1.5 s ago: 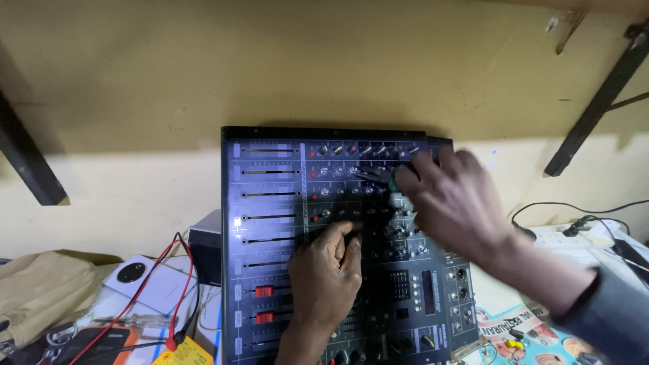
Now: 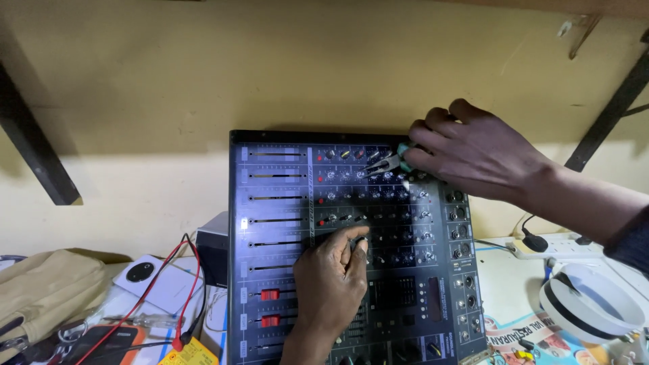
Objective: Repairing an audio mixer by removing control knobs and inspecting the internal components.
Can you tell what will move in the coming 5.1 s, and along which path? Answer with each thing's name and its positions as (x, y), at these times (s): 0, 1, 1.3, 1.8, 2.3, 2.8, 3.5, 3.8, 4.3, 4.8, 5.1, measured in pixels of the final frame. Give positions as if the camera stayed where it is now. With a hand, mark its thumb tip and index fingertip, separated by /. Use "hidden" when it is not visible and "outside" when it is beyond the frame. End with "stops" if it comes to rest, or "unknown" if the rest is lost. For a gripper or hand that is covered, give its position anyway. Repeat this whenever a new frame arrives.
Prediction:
green-handled needle-nose pliers: (400, 159) (399, 162) (399, 164) (397, 185) (464, 175) (388, 177) (375, 174) (406, 180) hidden hidden hidden
left hand: (365, 244)/(370, 234) (364, 246)/(370, 237) (365, 247)/(370, 234) (364, 245)/(368, 236) (365, 243)/(371, 232) (365, 242)/(369, 233) (367, 244)/(368, 233) (351, 226)/(357, 215) (324, 206)/(362, 193) (396, 247)/(402, 221) (390, 245)/(395, 222)
right hand: (438, 157)/(421, 155) (447, 160)/(416, 150) (440, 155)/(421, 157) (433, 193)/(420, 184) (444, 192)/(478, 184) (400, 188)/(390, 169) (394, 180)/(393, 174) (391, 191)/(400, 174) unknown

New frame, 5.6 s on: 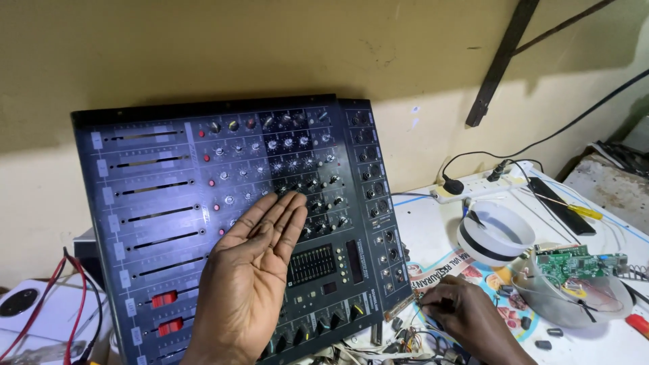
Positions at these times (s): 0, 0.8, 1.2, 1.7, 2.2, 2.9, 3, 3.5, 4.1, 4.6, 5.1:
left hand: (269, 230)/(274, 198) (212, 222)/(226, 193) (211, 215)/(226, 192) (208, 210)/(223, 188) (204, 209)/(223, 186) (140, 196)/(213, 174) (132, 196)/(213, 171) (192, 205)/(220, 180) (218, 225)/(227, 188) stops
right hand: (422, 311)/(418, 307) (457, 269)/(448, 285) (384, 228)/(380, 223) (235, 140)/(226, 139) (239, 148)/(229, 141) (231, 221)/(212, 215) (235, 225)/(217, 220) (223, 223)/(221, 219) (240, 155)/(245, 157) (236, 138)/(240, 140) (236, 148)/(233, 141)

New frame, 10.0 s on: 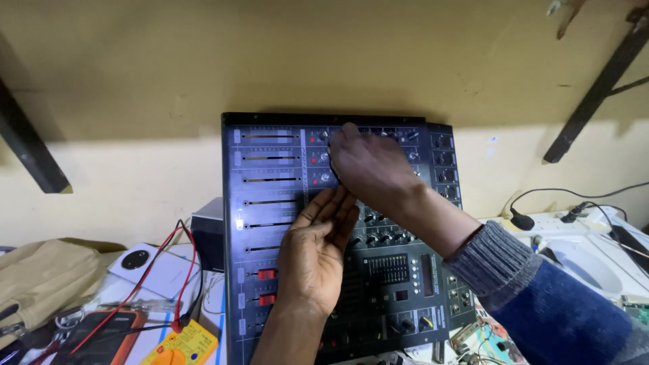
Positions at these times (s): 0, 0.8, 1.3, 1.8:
left hand: (331, 222)/(329, 190) (316, 210)/(319, 197) (316, 234)/(323, 215) (312, 237)/(321, 218)

